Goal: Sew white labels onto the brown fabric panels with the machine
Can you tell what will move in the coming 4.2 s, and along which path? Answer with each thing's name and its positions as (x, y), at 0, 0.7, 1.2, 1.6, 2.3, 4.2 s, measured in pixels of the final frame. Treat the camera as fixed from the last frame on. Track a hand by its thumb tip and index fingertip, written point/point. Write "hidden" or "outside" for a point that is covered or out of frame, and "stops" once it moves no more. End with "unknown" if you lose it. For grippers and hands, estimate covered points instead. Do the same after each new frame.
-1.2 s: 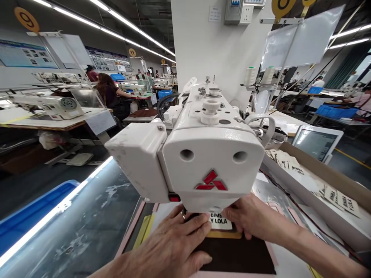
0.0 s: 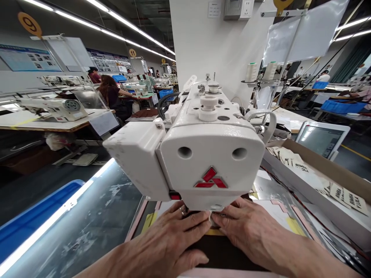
brown fabric panel: (217, 249) (215, 250) (210, 247) (206, 246) (202, 245) (202, 228)
left hand: (203, 256)/(213, 227) (204, 248)/(212, 226) (197, 238)/(208, 217) (195, 239)/(203, 214) (193, 219)/(182, 218) (181, 202)/(182, 205)
right hand: (223, 228)/(211, 225) (222, 242)/(210, 224) (220, 248)/(212, 228) (219, 248)/(210, 225) (219, 248)/(208, 224) (219, 223)/(219, 223)

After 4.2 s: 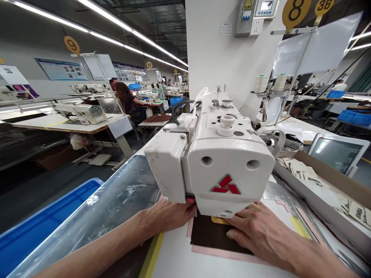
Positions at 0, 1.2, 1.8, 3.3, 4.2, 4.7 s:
brown fabric panel: (212, 233) (196, 253) (201, 252) (213, 254) (211, 249) (225, 249)
left hand: (191, 206)/(192, 209) (183, 231)/(193, 220) (187, 228)/(197, 224) (206, 250)/(219, 237) (209, 264)/(215, 229) (205, 263)/(217, 227)
right hand: (228, 230)/(228, 230) (223, 269)/(215, 236) (223, 266)/(215, 233) (224, 253)/(219, 240) (221, 257)/(214, 232) (264, 273)/(253, 254)

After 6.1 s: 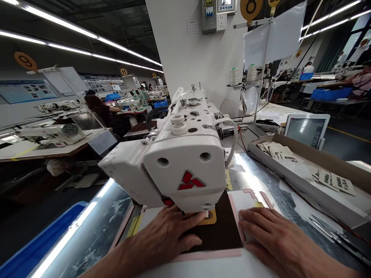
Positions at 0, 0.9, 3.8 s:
white BIMBA Y LOLA label: (204, 215) (197, 212) hidden
brown fabric panel: (217, 230) (206, 228) (95, 256)
thread snips on a red cord: (333, 236) (333, 236) (152, 239)
left hand: (193, 240)/(207, 214) (171, 236)/(183, 215) (62, 247)/(75, 263)
right hand: (248, 239)/(238, 226) (255, 240)/(241, 230) (133, 267)/(139, 254)

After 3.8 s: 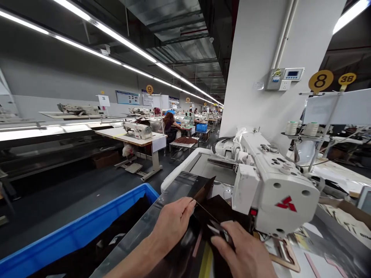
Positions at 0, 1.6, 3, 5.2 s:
brown fabric panel: (204, 216) hidden (193, 251) (198, 259)
thread snips on a red cord: (219, 232) (209, 243) (212, 242) (224, 245)
right hand: (221, 238)/(221, 234) (205, 247)/(205, 247) (211, 245)/(219, 263) (221, 247)/(233, 269)

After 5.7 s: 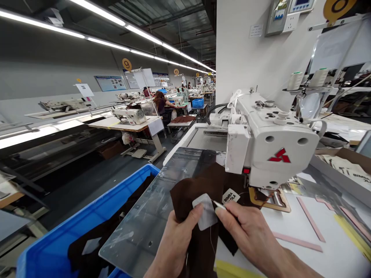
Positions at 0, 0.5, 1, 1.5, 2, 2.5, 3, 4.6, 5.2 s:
brown fabric panel: (197, 224) (203, 225) (203, 227) (205, 226) (204, 224) (204, 225) (205, 226) (261, 277) (259, 256)
thread snips on a red cord: (222, 207) (220, 231) (220, 230) (225, 228) (228, 227) (229, 228) (228, 227) hidden outside
left hand: (204, 202)/(205, 205) (210, 207)/(208, 223) (212, 209)/(208, 227) (209, 207)/(209, 221) (210, 206)/(209, 209) (208, 205)/(211, 210) (208, 208)/(210, 210) outside/(255, 270) outside/(248, 252)
right hand: (220, 213)/(234, 230) (220, 235)/(231, 248) (220, 235)/(229, 247) (224, 234)/(233, 248) (228, 232)/(239, 246) (227, 233)/(239, 247) (229, 233)/(240, 250) unknown

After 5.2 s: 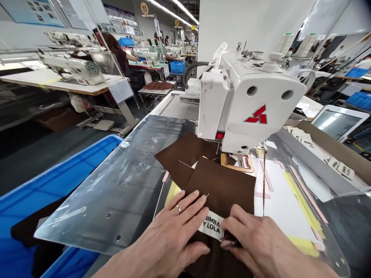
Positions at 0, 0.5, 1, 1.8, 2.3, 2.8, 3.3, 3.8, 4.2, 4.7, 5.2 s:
white BIMBA Y LOLA label: (213, 225) (216, 227) (217, 228) (206, 221) (219, 239) (224, 232) (225, 230) (220, 224) (266, 195) (282, 195) (282, 195)
brown fabric panel: (219, 212) (223, 215) (226, 219) (220, 209) (227, 221) (232, 219) (233, 218) (228, 219) (221, 215) (224, 220) (220, 213)
thread snips on a red cord: (233, 243) (249, 245) (236, 235) (219, 223) (293, 190) (270, 207) hidden hidden hidden hidden hidden
left hand: (199, 243)/(210, 211) (194, 246)/(223, 240) (200, 250)/(220, 236) (203, 247)/(209, 237) (205, 257)/(210, 238) (212, 262)/(217, 238) (222, 263)/(224, 238) (211, 257)/(214, 237) (214, 258)/(213, 239) (198, 236)/(208, 220) (199, 236)/(206, 218)
right hand: (238, 241)/(231, 240) (242, 245)/(248, 256) unknown

